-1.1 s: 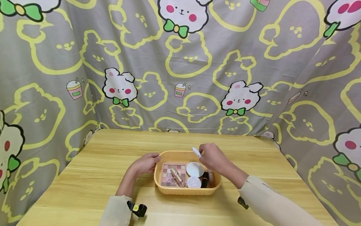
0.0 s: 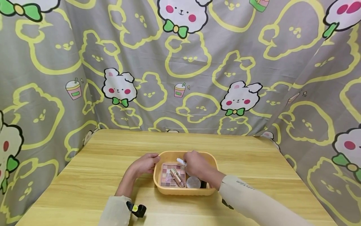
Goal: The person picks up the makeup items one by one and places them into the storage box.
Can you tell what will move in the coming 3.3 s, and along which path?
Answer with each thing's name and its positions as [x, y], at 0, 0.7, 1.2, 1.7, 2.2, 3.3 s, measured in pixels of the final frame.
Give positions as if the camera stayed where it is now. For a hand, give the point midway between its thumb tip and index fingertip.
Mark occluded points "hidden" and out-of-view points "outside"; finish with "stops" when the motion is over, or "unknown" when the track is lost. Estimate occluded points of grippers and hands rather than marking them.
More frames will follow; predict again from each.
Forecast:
right hand: [185, 168] [185, 172] [186, 173] [186, 174] [187, 164] [211, 154]

